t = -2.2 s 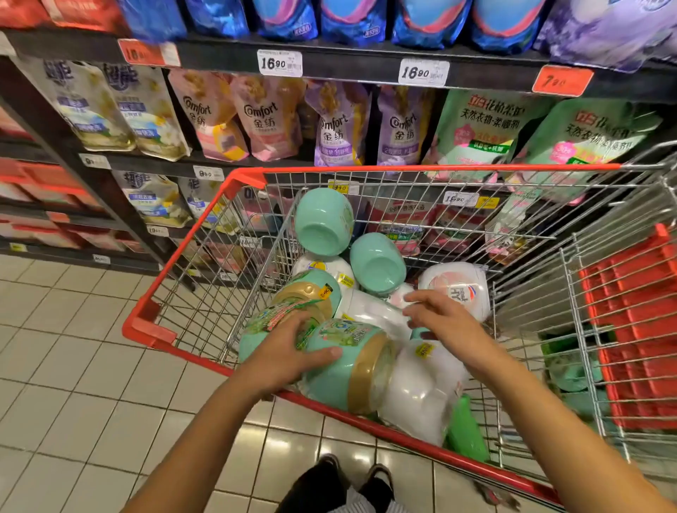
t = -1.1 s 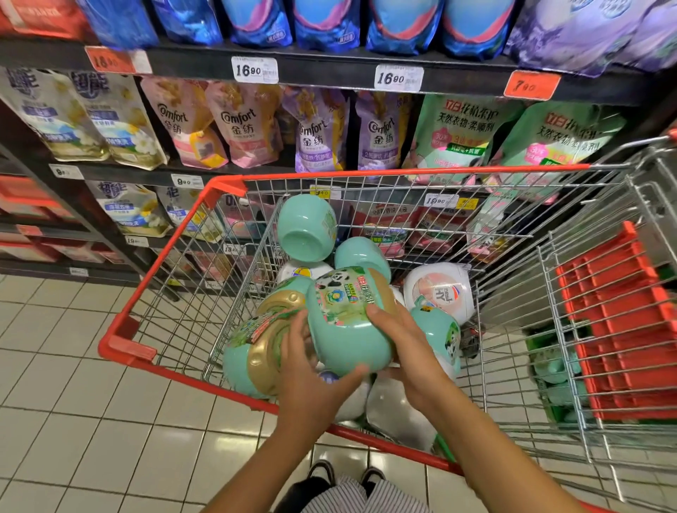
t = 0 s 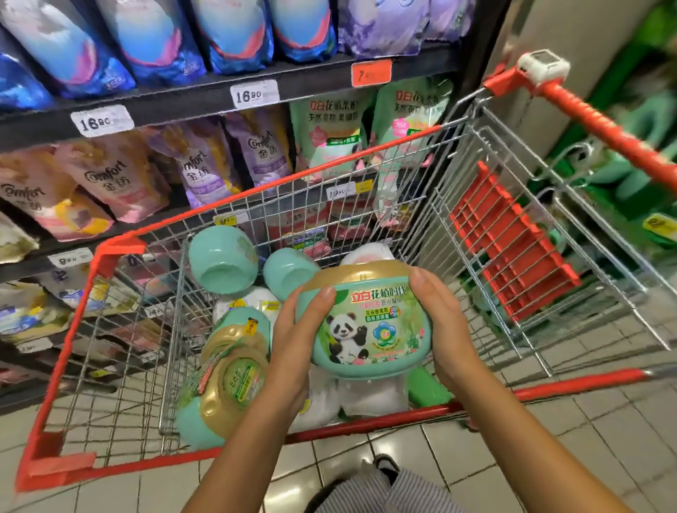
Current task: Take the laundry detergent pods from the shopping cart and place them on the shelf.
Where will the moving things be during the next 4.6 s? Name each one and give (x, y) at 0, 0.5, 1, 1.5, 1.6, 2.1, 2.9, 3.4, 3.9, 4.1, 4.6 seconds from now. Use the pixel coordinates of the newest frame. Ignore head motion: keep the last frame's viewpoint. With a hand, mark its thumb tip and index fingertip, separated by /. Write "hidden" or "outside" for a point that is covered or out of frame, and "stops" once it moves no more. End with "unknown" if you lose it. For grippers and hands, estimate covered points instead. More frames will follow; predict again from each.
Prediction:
mint detergent pod tub with gold lid and panda label: (366, 320) (613, 418) outside outside outside outside outside outside outside outside outside
left hand: (332, 295)/(330, 284) (612, 374)/(582, 335) outside outside outside outside outside outside outside outside outside
right hand: (408, 276)/(391, 273) outside outside outside outside outside outside outside outside outside outside

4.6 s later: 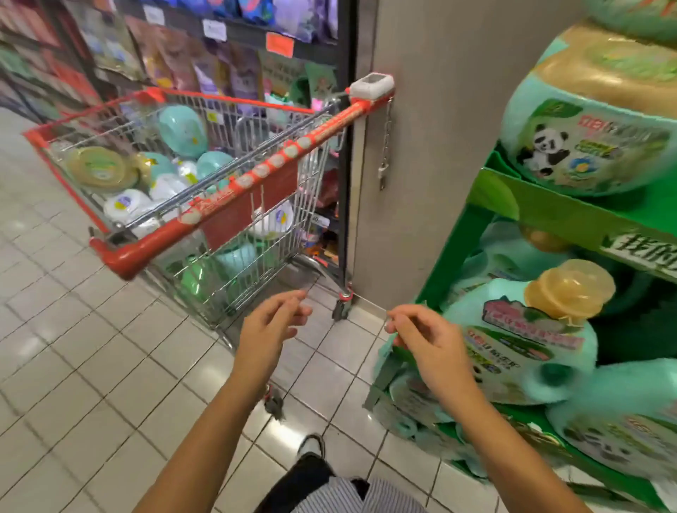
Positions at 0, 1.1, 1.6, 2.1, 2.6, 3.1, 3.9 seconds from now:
mint detergent pod tub with gold lid and promotional tag: (97, 170) (97, 170) (97, 170) (97, 170) (97, 170) (96, 173) (102, 136)
left hand: (293, 300)/(307, 295) outside outside outside (44, 117)/(53, 115) (82, 157)/(98, 148) (66, 117)/(110, 107)
right hand: (396, 319)/(386, 318) (119, 431)/(107, 436) (45, 307)/(38, 308) outside (103, 142)/(102, 139) (103, 161)/(104, 168) (126, 128)/(113, 124)

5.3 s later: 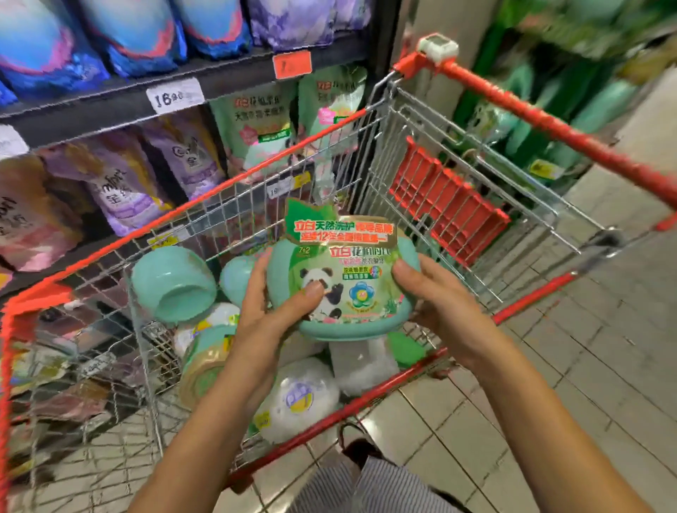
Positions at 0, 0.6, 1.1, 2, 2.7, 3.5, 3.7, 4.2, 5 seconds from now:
mint detergent pod tub with gold lid and promotional tag: (344, 279) outside outside outside outside outside outside outside outside
left hand: (328, 298)/(300, 246) outside outside outside outside outside outside outside (604, 210)/(605, 201)
right hand: (399, 271)/(387, 259) outside outside outside outside outside outside outside (621, 162)/(625, 162)

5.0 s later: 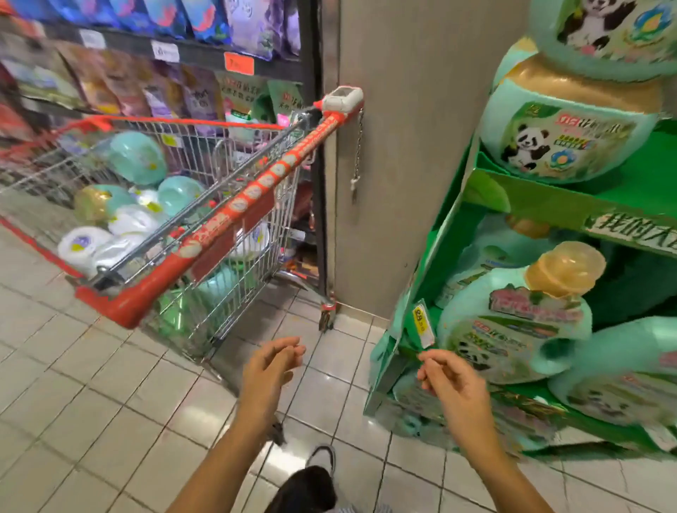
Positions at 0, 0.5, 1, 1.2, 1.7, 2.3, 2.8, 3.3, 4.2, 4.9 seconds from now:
mint detergent pod tub with gold lid and panda label: (103, 204) (103, 204) (103, 204) (103, 204) (103, 204) (103, 204) (101, 203) (91, 195) (31, 139) (36, 126)
left hand: (287, 358)/(296, 350) outside outside outside outside (58, 170)/(70, 169) (85, 181)/(91, 196) (85, 179)/(82, 188) (19, 129)/(33, 103) (2, 117)/(27, 122)
right hand: (421, 369)/(412, 367) (244, 450)/(228, 457) (65, 448)/(45, 454) (21, 403)/outside outside (82, 171)/(89, 167) (109, 190)/(120, 194) (92, 177)/(100, 183) (28, 127)/(60, 151) (25, 128)/(81, 134)

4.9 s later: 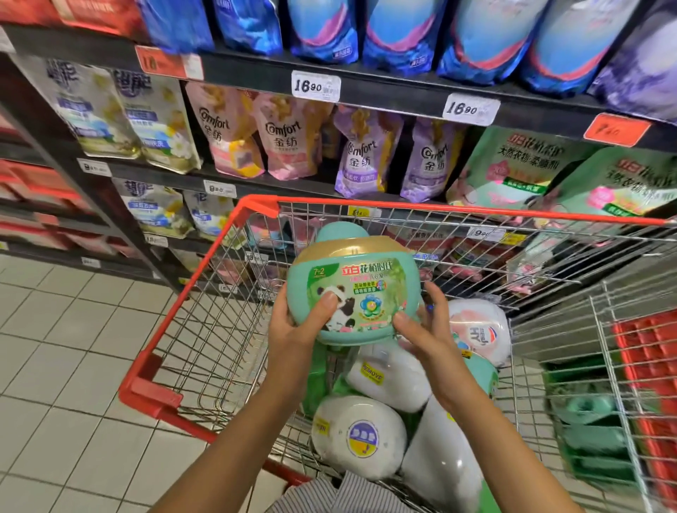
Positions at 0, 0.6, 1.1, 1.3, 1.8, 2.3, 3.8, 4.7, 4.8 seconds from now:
mint detergent pod tub with gold lid and panda label: (353, 291) (391, 326) outside outside hidden hidden outside outside outside
left hand: (338, 305)/(322, 280) (365, 337)/(350, 288) outside/(646, 471) outside unknown
right hand: (394, 321)/(407, 282) (417, 340)/(433, 290) outside unknown

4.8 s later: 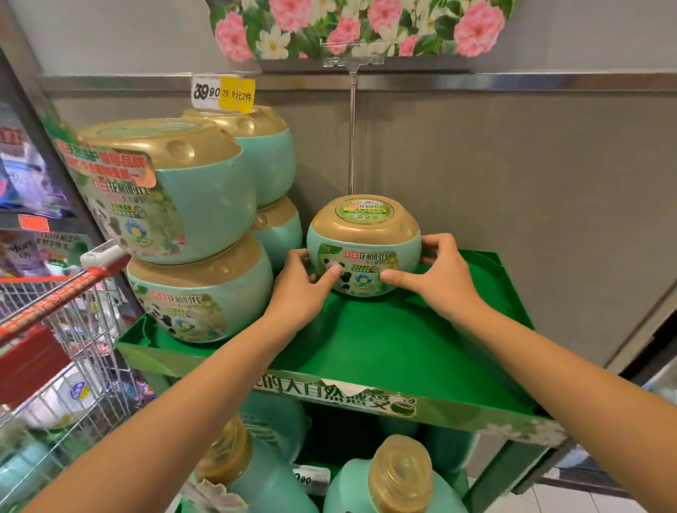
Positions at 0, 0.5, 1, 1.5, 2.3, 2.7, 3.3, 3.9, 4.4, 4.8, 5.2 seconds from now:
left hand: (338, 266)/(314, 252) (339, 264)/(313, 251) (339, 279)/(328, 258) (229, 507)/(245, 506) unknown
right hand: (380, 275)/(417, 240) (381, 269)/(409, 232) (426, 281)/(429, 269) (480, 477)/(468, 484) outside outside outside outside outside outside outside

